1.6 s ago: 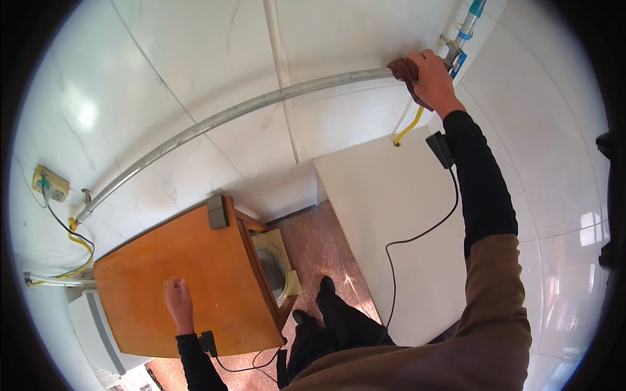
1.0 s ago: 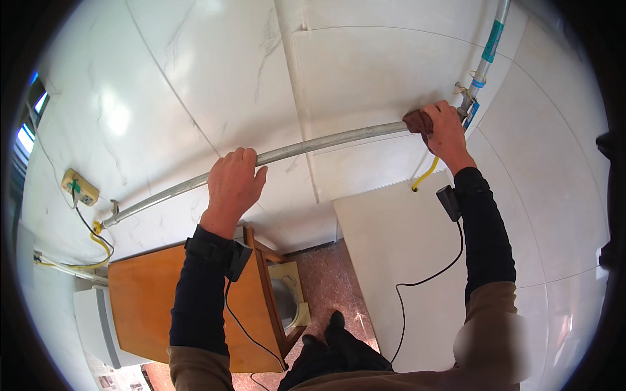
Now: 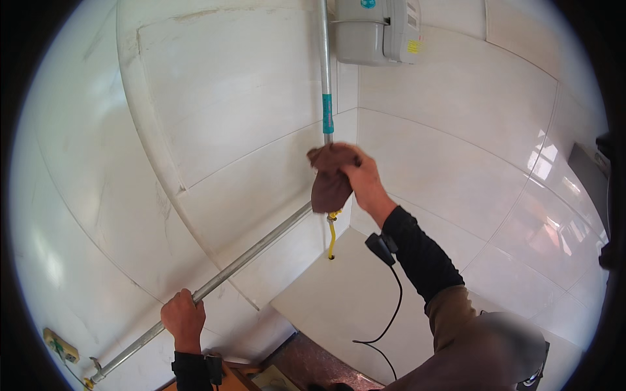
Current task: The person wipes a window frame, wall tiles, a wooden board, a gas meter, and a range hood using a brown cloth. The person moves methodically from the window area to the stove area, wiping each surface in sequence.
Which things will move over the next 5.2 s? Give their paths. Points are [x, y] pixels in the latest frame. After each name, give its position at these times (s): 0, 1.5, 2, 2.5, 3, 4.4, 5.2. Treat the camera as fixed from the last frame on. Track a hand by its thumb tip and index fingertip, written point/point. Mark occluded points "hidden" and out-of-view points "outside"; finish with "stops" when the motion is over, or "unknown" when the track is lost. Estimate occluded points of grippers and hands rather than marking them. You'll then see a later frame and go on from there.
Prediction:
brown cloth: [331, 176] [407, 14] [410, 17] [404, 4] [410, 58] [394, 51] [394, 56]
left hand: [196, 300]/[188, 304] [188, 304]/[180, 306] [188, 305]/[180, 307] [189, 303]/[181, 307] [190, 302]/[182, 305] [181, 303]/[172, 306] [182, 302]/[173, 306]
right hand: [340, 166]/[332, 149] [403, 19]/[410, 4] [408, 27]/[415, 10] [406, 15]/outside [412, 66]/[418, 50] [390, 72]/[398, 48] [392, 78]/[398, 54]

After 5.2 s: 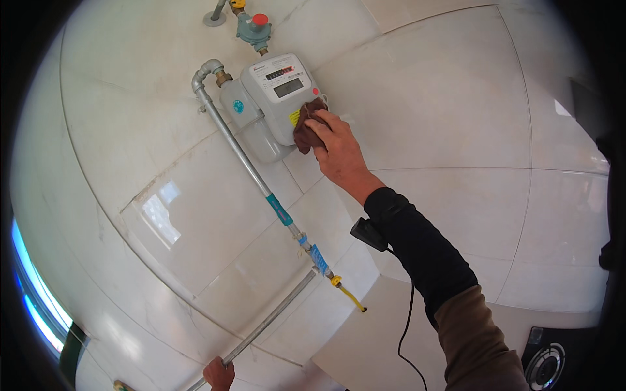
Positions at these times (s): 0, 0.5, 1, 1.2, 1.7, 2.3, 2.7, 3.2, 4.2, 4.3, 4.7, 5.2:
brown cloth: [308, 126] [327, 124] [327, 121] [326, 121] [325, 121] [326, 122] [328, 124] [326, 125] [326, 125] [326, 125] [328, 127] [321, 117]
right hand: [320, 147]/[308, 123] [334, 133]/[328, 104] [332, 122]/[320, 91] [331, 122]/[320, 90] [330, 122]/[320, 91] [330, 121]/[320, 90] [330, 125]/[322, 93] [333, 126]/[320, 91] [332, 125]/[319, 91] [331, 125]/[320, 90] [332, 127]/[319, 90] [322, 124]/[326, 102]

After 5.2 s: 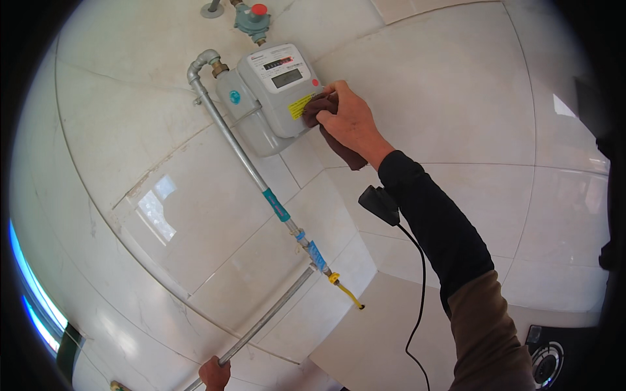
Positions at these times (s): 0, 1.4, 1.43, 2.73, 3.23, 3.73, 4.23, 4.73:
brown cloth: [320, 109] [299, 117] [299, 117] [304, 107] [297, 108] [288, 117] [297, 118] [315, 106]
right hand: [321, 116]/[325, 94] [305, 127]/[303, 106] [305, 127]/[304, 106] [306, 118]/[304, 98] [304, 116]/[301, 95] [295, 130]/[289, 108] [304, 129]/[299, 107] [319, 114]/[317, 96]

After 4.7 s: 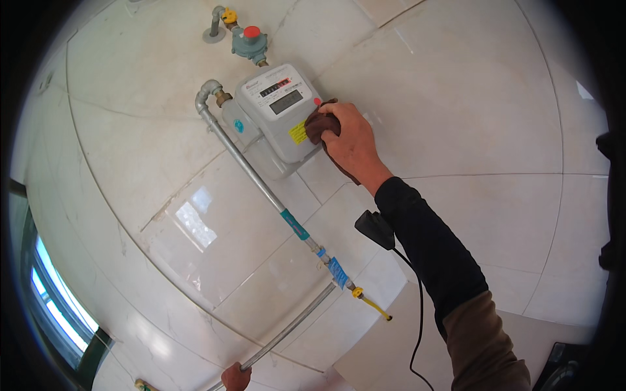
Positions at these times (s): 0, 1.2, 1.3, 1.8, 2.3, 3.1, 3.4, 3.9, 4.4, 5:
brown cloth: [322, 124] [319, 133] [315, 137] [347, 122] [383, 128] [476, 164] [477, 167] [483, 108] [496, 49] [494, 51]
left hand: [250, 368]/[240, 371] [248, 369]/[238, 372] [248, 369]/[238, 372] [250, 369]/[241, 371] [253, 367]/[244, 369] [257, 365]/[249, 366] [252, 366]/[245, 365] [252, 366]/[246, 368] [249, 374]/[239, 367] [313, 267]/[305, 252]
right hand: [327, 133]/[322, 114] [326, 141]/[321, 121] [323, 145]/[318, 125] [354, 129]/[347, 109] [395, 145]/[383, 138] [497, 176]/[478, 164] [496, 177]/[478, 170] [507, 117]/[483, 102] [513, 60]/[489, 35] [514, 62]/[490, 37]

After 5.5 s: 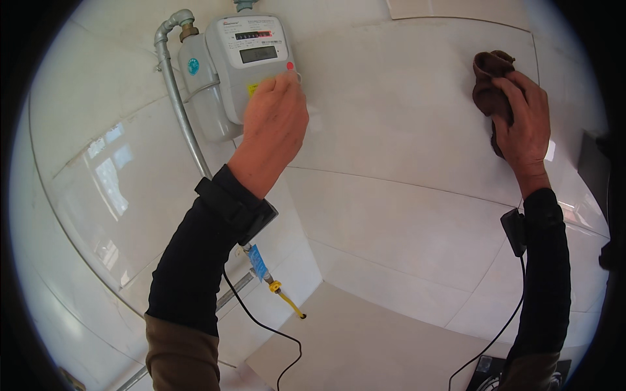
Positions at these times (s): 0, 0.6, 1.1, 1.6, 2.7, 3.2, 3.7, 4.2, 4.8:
brown cloth: [491, 90] [491, 91] [489, 90] [490, 90] [492, 89] [494, 90] [503, 88] [446, 114] [439, 14]
left hand: [287, 113]/[289, 89] [284, 105]/[289, 92] [287, 104]/[295, 85] [294, 124]/[298, 105] [278, 232]/[276, 213] [237, 272]/[229, 267] [245, 283]/[235, 283] [248, 282]/[239, 281] [249, 282]/[241, 279]
right hand: [504, 107]/[497, 78] [502, 109]/[498, 82] [500, 110]/[497, 83] [501, 110]/[498, 83] [511, 110]/[500, 78] [508, 106]/[500, 79] [514, 98]/[504, 70] [468, 129]/[452, 108] [454, 33]/[437, 5]

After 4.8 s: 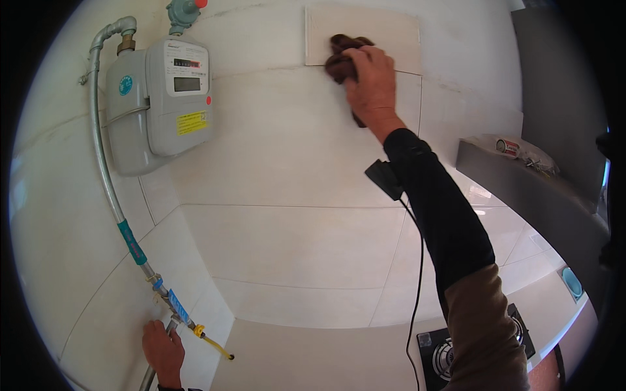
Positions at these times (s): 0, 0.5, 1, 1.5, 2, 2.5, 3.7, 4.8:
brown cloth: [345, 62] [305, 98] [214, 169] [209, 257] [252, 300] [283, 182] [415, 136] [405, 216]
right hand: [353, 77]/[346, 55] [317, 112]/[303, 92] [227, 180]/[213, 171] [220, 269]/[208, 261] [263, 304]/[255, 300] [305, 189]/[286, 174] [424, 144]/[433, 120] [405, 223]/[410, 204]

